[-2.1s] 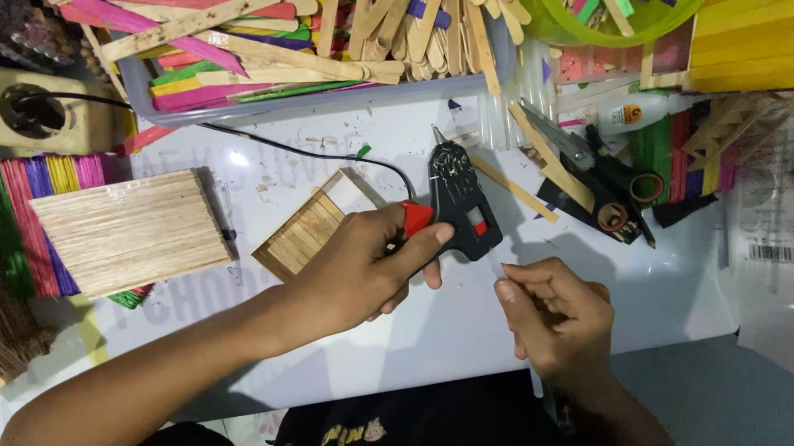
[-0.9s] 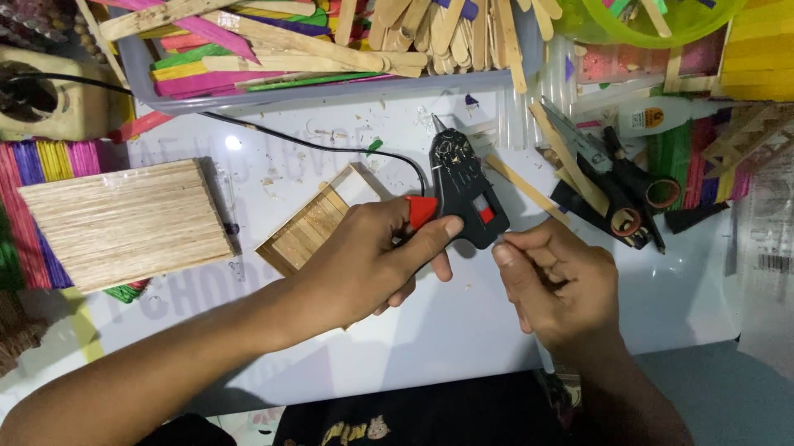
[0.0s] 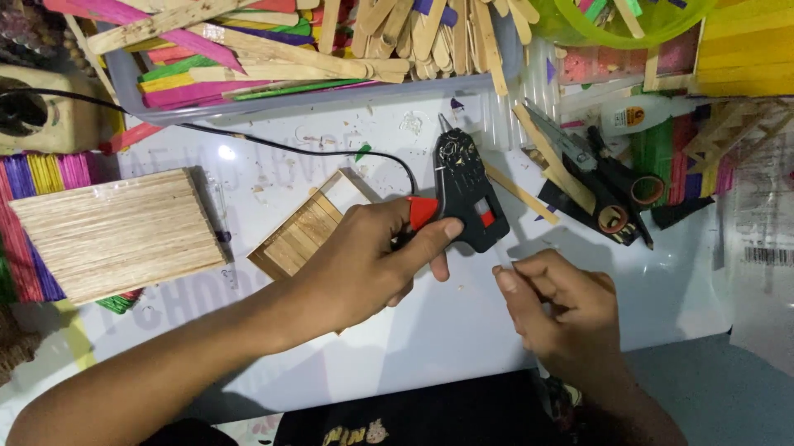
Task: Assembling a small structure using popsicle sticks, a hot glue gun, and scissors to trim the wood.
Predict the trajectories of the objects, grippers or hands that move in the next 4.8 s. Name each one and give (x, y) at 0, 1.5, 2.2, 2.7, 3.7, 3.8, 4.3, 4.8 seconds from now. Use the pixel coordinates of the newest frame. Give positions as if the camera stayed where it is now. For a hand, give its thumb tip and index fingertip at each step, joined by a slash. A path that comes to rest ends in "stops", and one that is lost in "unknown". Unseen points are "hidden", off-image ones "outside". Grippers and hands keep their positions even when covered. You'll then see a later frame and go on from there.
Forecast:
black hot glue gun: (464, 190) (558, 185) (566, 224) (691, 247) (513, 176) (510, 179) (507, 187) (508, 189)
translucent glue stick: (525, 316) (718, 227) (751, 259) outside (651, 217) stops
popsicle stick tray with frame: (313, 230) (313, 230) (355, 273) (357, 271) (399, 280) (402, 278) (396, 293) (393, 291)
left hand: (455, 226)/(445, 262) (324, 233)/(328, 212) (304, 246)/(301, 223) (263, 276)/(252, 176) (304, 324)/(293, 223) (308, 326)/(301, 231) (310, 325)/(307, 245) (312, 308)/(309, 212)
right hand: (502, 274)/(509, 300) (557, 227)/(552, 166) (562, 269)/(558, 236) (661, 307)/(703, 240) (474, 238)/(454, 235) (472, 246)/(450, 230) (470, 263)/(448, 247) (468, 271)/(449, 243)

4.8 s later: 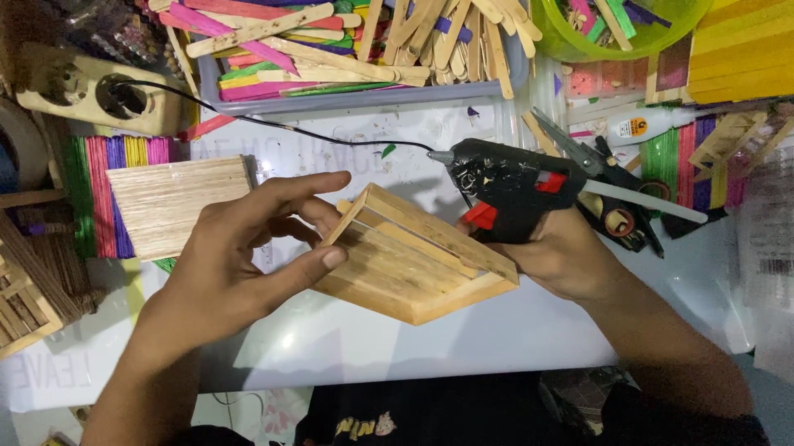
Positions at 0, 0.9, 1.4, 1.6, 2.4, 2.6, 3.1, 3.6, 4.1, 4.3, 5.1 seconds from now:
black hot glue gun: (515, 180) (555, 165) (578, 145) (576, 149) (583, 142) (583, 142) (600, 138) (583, 160) (576, 160) (576, 158) (516, 212)
translucent glue stick: (645, 201) (678, 215) (695, 223) (695, 226) (700, 229) (702, 230) (723, 236) (704, 265) (691, 265) (692, 263) (669, 223)
popsicle stick tray with frame: (407, 258) (405, 212) (416, 196) (413, 196) (417, 201) (417, 201) (425, 195) (410, 188) (410, 190) (411, 187) (394, 220)
left hand: (337, 255)/(342, 176) (338, 192)/(339, 162) (345, 181)/(351, 149) (341, 180)/(347, 141) (340, 189)/(335, 138) (340, 186)/(334, 136) (348, 167)/(351, 129) (327, 148)/(335, 125) (334, 154)/(333, 136) (328, 156)/(329, 135) (385, 157)/(401, 147)
right hand: (476, 251)/(461, 228) (495, 239)/(486, 198) (503, 213)/(514, 147) (499, 215)/(496, 188) (497, 203)/(497, 184) (496, 201)/(495, 185) (504, 194)/(503, 178) (486, 211)/(492, 172) (487, 204)/(491, 170) (490, 198)/(492, 168) (501, 232)/(493, 199)

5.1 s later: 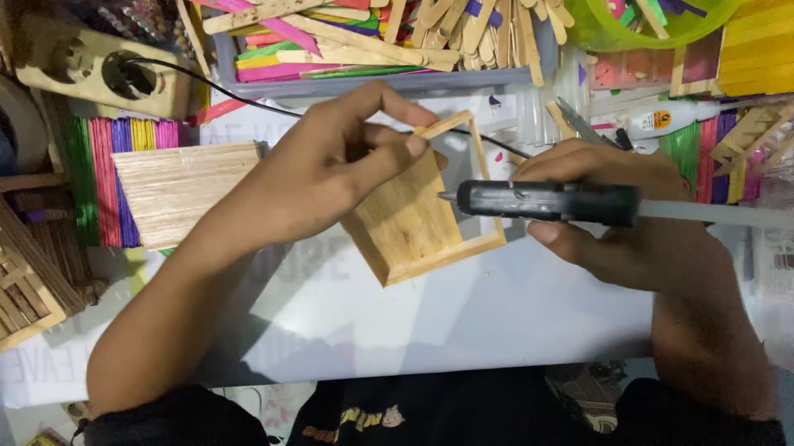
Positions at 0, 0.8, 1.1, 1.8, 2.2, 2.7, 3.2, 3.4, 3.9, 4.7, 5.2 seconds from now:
black hot glue gun: (548, 202) (520, 226) (511, 222) (522, 217) (521, 220) (525, 215) (531, 212) (520, 220) (527, 216) (532, 231) (534, 225)
translucent glue stick: (716, 213) (685, 284) (682, 282) (686, 283) (685, 287) (689, 289) (692, 297) (684, 298) (688, 302) (693, 317) (692, 313)
popsicle stick tray with frame: (422, 208) (412, 210) (413, 209) (424, 213) (419, 202) (432, 200) (431, 199) (428, 196) (437, 211) (435, 220) (438, 229)
left hand: (415, 142)/(429, 132) (416, 148)/(430, 131) (420, 151)/(435, 130) (432, 155)/(448, 140) (423, 142)/(436, 122) (437, 151)/(451, 129) (433, 147)/(447, 125) (431, 143)/(444, 125) (442, 154)/(459, 134) (449, 165)/(471, 141) (453, 175)/(476, 151)
right hand: (532, 223)/(524, 188) (511, 239)/(525, 220) (505, 233)/(518, 223) (508, 223)/(531, 219) (507, 229)/(537, 223) (513, 222)/(542, 217) (515, 216)/(542, 213) (509, 221)/(537, 219) (514, 218)/(538, 213) (513, 229)/(541, 225) (512, 216)/(546, 219)

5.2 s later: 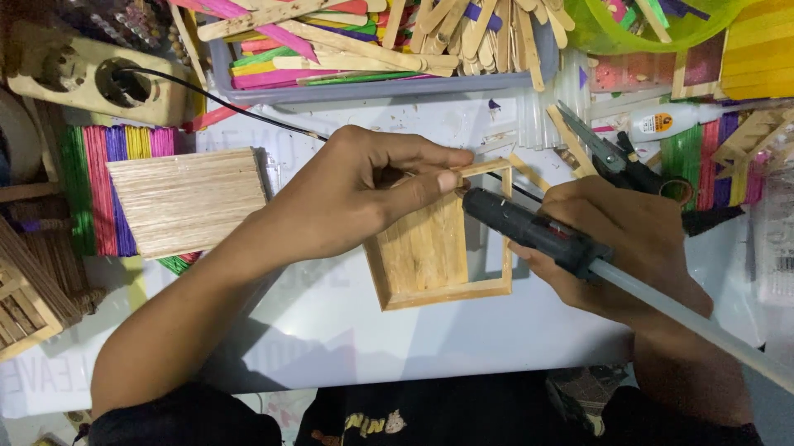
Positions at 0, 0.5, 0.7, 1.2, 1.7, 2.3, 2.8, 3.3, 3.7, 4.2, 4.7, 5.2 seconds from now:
black hot glue gun: (535, 232) (530, 227) (533, 228) (531, 239) (535, 233) (536, 242) (531, 236) (523, 238) (525, 241) (525, 246) (528, 247) (531, 249)
translucent glue stick: (695, 322) (694, 312) (696, 314) (693, 326) (696, 324) (700, 335) (693, 349) (646, 366) (636, 368) (648, 370) (647, 370) (652, 374)
popsicle stick tray with frame: (438, 238) (438, 245) (439, 245) (434, 235) (441, 247) (438, 235) (442, 246) (444, 249) stops
left hand: (453, 184)/(475, 158) (440, 186)/(475, 170) (442, 188)/(473, 170) (430, 175)/(464, 154) (443, 188)/(476, 172) (432, 177)/(468, 157) (445, 183)/(473, 163) (447, 182)/(477, 168) (452, 183)/(480, 168) (454, 185)/(480, 172) stops
right hand: (512, 222)/(547, 226) (509, 226)/(547, 226) (511, 221)/(551, 226) (502, 240)/(550, 241) (507, 225)/(556, 226) (517, 232)/(552, 241) (510, 228)/(550, 231) (530, 214)/(544, 224) (539, 207)/(547, 224) (546, 200)/(552, 232) (547, 205)/(556, 235) (548, 209)/(559, 237)

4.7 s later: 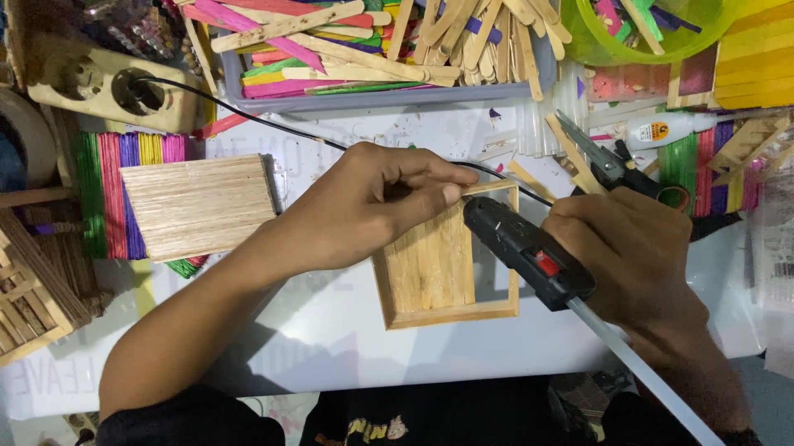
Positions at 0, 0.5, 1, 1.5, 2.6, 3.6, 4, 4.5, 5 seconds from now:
black hot glue gun: (528, 251) (532, 253) (530, 251) (528, 248) (530, 260) (527, 263) (528, 270) (523, 275) (548, 275)
translucent glue stick: (645, 372) (651, 375) (641, 374) (634, 371) (650, 376) (656, 375) (664, 375) (671, 376) (704, 353)
popsicle stick tray with frame: (445, 256) (447, 255) (445, 252) (445, 251) (444, 246) (441, 227) (439, 224) (435, 219) (431, 207)
left hand: (456, 194)/(482, 183) (455, 195)/(481, 182) (455, 191)/(474, 179) (454, 191)/(473, 180) (453, 195)/(475, 179) (446, 181)/(466, 158) (445, 176)/(463, 155) (441, 169)/(458, 150) (434, 156)/(451, 134)
right hand: (546, 210)/(555, 239) (548, 214)/(558, 242) (544, 204)/(552, 236) (546, 201)/(548, 228) (540, 217)/(543, 232) (531, 234)/(540, 237) (528, 241)/(541, 242) (524, 257)/(531, 249) (526, 272)/(542, 248)

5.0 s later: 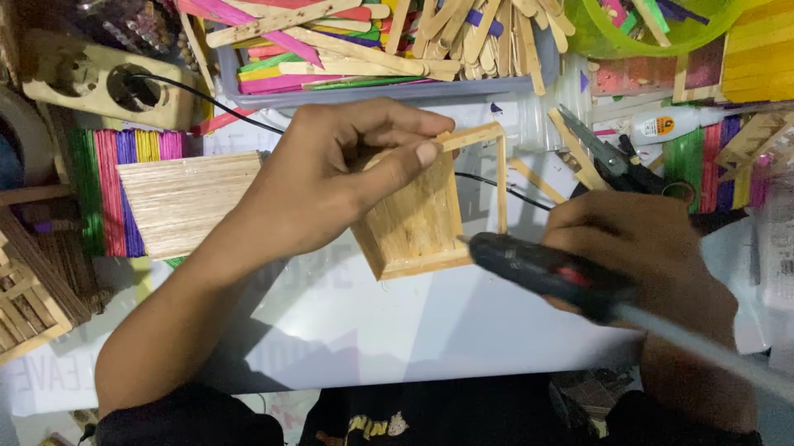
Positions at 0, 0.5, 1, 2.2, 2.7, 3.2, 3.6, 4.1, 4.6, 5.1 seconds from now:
black hot glue gun: (548, 273) (676, 215) (658, 220) (653, 222) (653, 209) (657, 210) (651, 212) (682, 188) (726, 175) (684, 182)
translucent glue stick: (707, 352) outside (774, 279) (783, 268) (782, 267) (788, 269) (786, 269) outside outside outside
popsicle stick tray with frame: (428, 204) (436, 139) (462, 164) (467, 163) (474, 159) (476, 160) (477, 166) (488, 168) (520, 196) (509, 219)
left hand: (431, 152)/(449, 129) (361, 67)/(385, 38) (382, 100)/(405, 59) (380, 111)/(398, 76) (391, 116)/(418, 62) (392, 116)/(407, 79) (393, 120)/(405, 88) (409, 130)/(416, 106) (444, 170)/(484, 147) (462, 242)/(501, 195)
right hand: (526, 269)/(543, 245) (543, 220)/(564, 160) (536, 224)/(585, 223) (535, 224)/(551, 187) (543, 209)/(554, 178) (548, 206)/(562, 183) (547, 211)/(562, 183) (577, 185)/(580, 158) (608, 170)/(612, 153) (594, 186)/(637, 159)

